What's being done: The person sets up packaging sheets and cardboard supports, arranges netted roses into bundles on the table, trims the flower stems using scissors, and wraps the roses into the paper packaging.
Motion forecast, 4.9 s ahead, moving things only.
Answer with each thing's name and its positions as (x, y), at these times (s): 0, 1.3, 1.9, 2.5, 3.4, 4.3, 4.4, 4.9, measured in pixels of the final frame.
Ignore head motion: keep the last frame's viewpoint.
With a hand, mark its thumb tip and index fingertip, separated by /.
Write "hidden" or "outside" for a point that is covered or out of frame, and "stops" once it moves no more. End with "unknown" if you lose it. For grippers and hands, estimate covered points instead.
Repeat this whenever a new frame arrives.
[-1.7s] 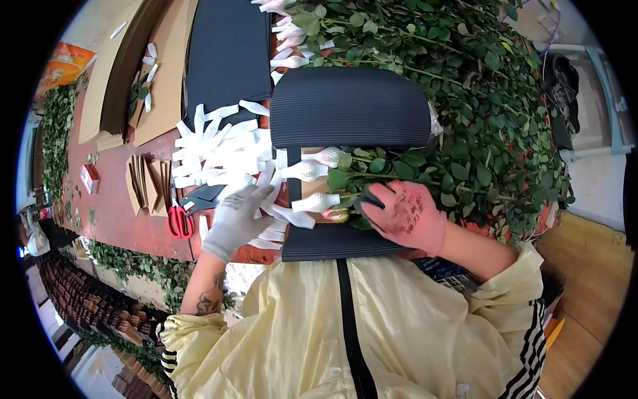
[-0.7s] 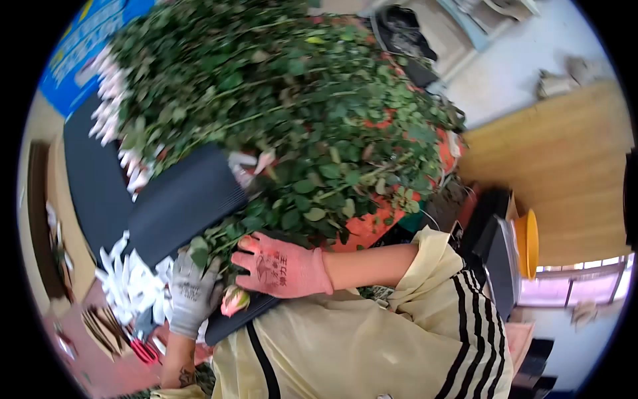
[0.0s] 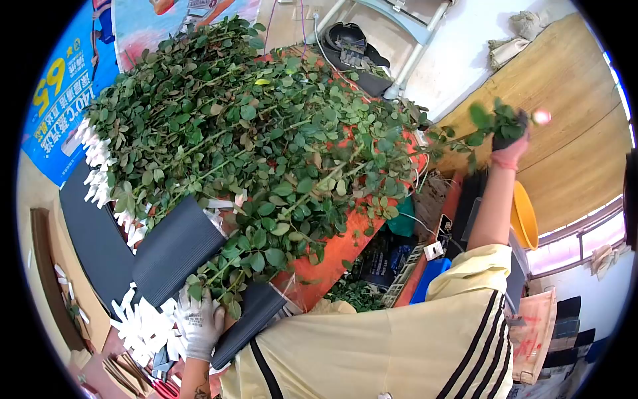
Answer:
pink long-stemmed rose: (498, 125) (482, 98) (472, 90) (490, 115) (526, 126) (227, 318) (228, 322) (221, 319)
left hand: (220, 310)/(205, 291) (222, 300)/(212, 272) (223, 294)/(215, 274) (223, 296)/(215, 273) (228, 293)/(220, 278) (237, 358)/(224, 345) (235, 358)/(225, 346) (222, 341)/(221, 330)
right hand: (508, 114)/(511, 107) (490, 82)/(496, 85) (492, 75)/(490, 72) (518, 97)/(511, 95) (558, 104)/(552, 99) (261, 297)/(258, 283) (262, 298)/(259, 286) (230, 308)/(223, 295)

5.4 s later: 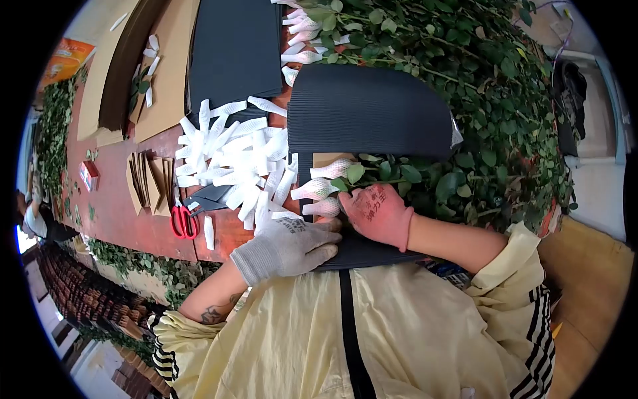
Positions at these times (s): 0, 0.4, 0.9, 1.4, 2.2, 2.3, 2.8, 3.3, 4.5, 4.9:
pink long-stemmed rose: (340, 170) (340, 170) (340, 170) (340, 170) (340, 170) (340, 170) (340, 170) (340, 170) (330, 169) (326, 168)
white foam net sleeve: (322, 207) (323, 206) (293, 202) hidden hidden hidden hidden hidden hidden hidden
white foam net sleeve: (313, 190) (313, 190) (313, 190) (313, 190) (313, 190) (313, 190) (326, 186) (295, 174) hidden hidden
left hand: (333, 253)/(334, 237) (305, 212)/(305, 200) (266, 204)/(266, 195) (332, 234)/(329, 211) (327, 233)/(330, 203) (328, 234)/(332, 201) (304, 194)/(306, 183) (301, 209)/(310, 178) (324, 224)/(331, 197) (322, 224)/(332, 199)
right hand: (354, 214)/(352, 203) (352, 211)/(351, 202) (356, 209)/(352, 200) (360, 205)/(355, 194) (365, 197)/(353, 181) (364, 198)/(352, 181) (359, 198)/(353, 184) (357, 200)/(347, 186) (353, 182)/(348, 155) (348, 178)/(341, 155)

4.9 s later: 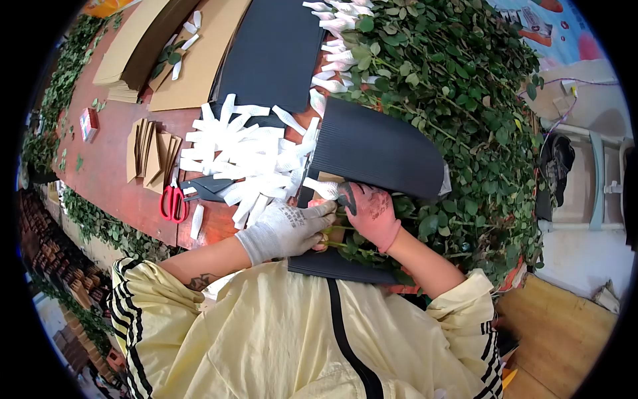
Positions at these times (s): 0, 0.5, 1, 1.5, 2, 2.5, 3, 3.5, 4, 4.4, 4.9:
pink long-stemmed rose: hidden hidden hidden hidden hidden hidden (350, 63) (388, 39) (372, 94) (358, 120) (469, 136)
white foam net sleeve: (323, 189) (319, 189) (249, 143) hidden hidden hidden hidden hidden hidden hidden hidden
white foam net sleeve: hidden hidden hidden hidden hidden hidden (348, 56) (382, 36) (367, 90) (342, 123) (241, 153)
left hand: (318, 238)/(331, 218) (307, 190)/(310, 177) (248, 164)/(255, 151) (321, 194)/(335, 186) (334, 204)/(340, 189) (337, 214)/(339, 193) (348, 70)/(340, 64) (382, 22)/(389, 41) (349, 64)/(351, 53) (316, 112)/(310, 108) (242, 164)/(235, 132)
right hand: (347, 204)/(347, 182) (348, 203)/(345, 181) (351, 204)/(346, 188) (348, 226)/(344, 206) (348, 226)/(348, 215) (379, 70)/(379, 62) (387, 75)/(389, 61) (426, 87)/(430, 60) (412, 141)/(405, 99) (413, 149)/(400, 115) (472, 166)/(474, 127)

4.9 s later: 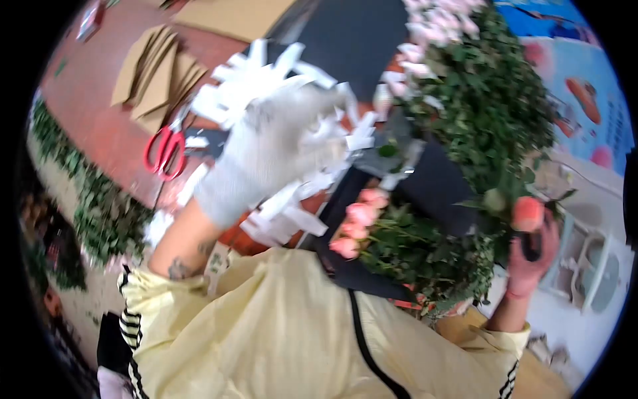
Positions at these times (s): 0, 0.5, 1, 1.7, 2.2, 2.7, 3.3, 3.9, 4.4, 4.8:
pink long-stemmed rose: (526, 214) (510, 289) (420, 244) (360, 209) (365, 221) (376, 225) (361, 220) stops
left hand: (338, 153)/(346, 108) (496, 312)/(532, 285) (377, 256)/(379, 220) (366, 258)/(381, 224) (350, 228)/(360, 205) (317, 225)/(319, 216) (355, 252)/(362, 240) (378, 214)/(390, 209) (370, 207)/(381, 196) (339, 235)/(340, 231)
right hand: (516, 234)/(535, 213) (516, 297)/(532, 287) (461, 279)/(458, 262) (396, 215)/(394, 202) (405, 250)/(411, 227) (383, 244)/(386, 227) (377, 242)/(386, 224) (383, 238)/(384, 231) (408, 252)/(408, 241) (397, 261)/(394, 249)

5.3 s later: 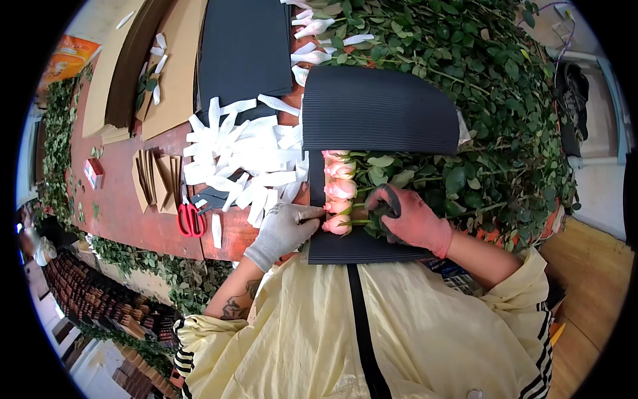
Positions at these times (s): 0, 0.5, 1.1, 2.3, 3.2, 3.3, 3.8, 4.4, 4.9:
black corrugated paper sheet: (379, 125) (379, 125) (379, 125) (385, 107) (382, 174) (383, 171) (387, 183) (383, 228) (381, 231)
small brown cardboard piece: hidden hidden hidden hidden (133, 183) (135, 180) (137, 207) (341, 228) (389, 217)
small brown cardboard piece: hidden hidden hidden hidden hidden hidden (186, 197) (250, 305) (204, 216)
left hand: (317, 221)/(322, 212) (327, 205)/(342, 191) (344, 209)/(354, 194) (301, 115)/(278, 88) (142, 187)/(118, 197) (143, 189)/(122, 202) (128, 212)/(119, 190) (300, 294)/(308, 202) (327, 260)/(334, 225)
right hand: (386, 215)/(376, 202) (370, 220)/(365, 203) (372, 223)/(369, 211) (456, 62)/(445, 44) (358, 227)/(341, 203) (357, 227)/(342, 203) (348, 232)/(341, 199) (363, 251)/(334, 201) (411, 223)/(399, 220)

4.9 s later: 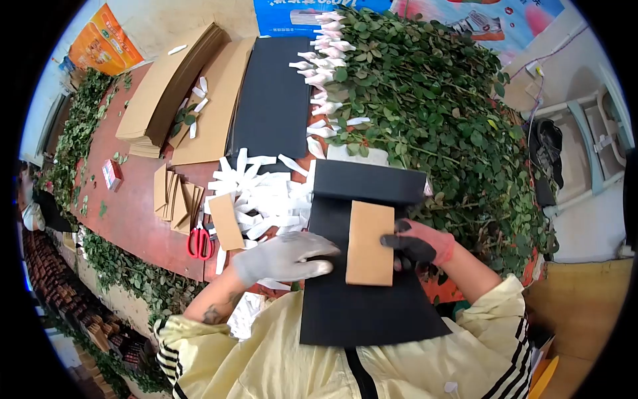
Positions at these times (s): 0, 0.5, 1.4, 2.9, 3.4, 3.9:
black corrugated paper sheet: (364, 254) (362, 228) (364, 220) stops
small brown cardboard piece: (370, 243) (364, 234) (343, 234) stops
bunch of netted roses: (384, 65) (384, 65) (384, 65) (386, 41) (409, 37) (432, 14)
left hand: (324, 263)/(330, 244) (331, 291)/(334, 269) (335, 279)/(337, 269) (368, 89)/(368, 87) (366, 45)/(366, 45) (350, 49)/(352, 36)
right hand: (384, 242)/(377, 247) (374, 231)/(370, 238) (357, 236)/(362, 239) (387, 58)/(392, 41) (407, 54)/(410, 36) (439, 35)/(436, 19)

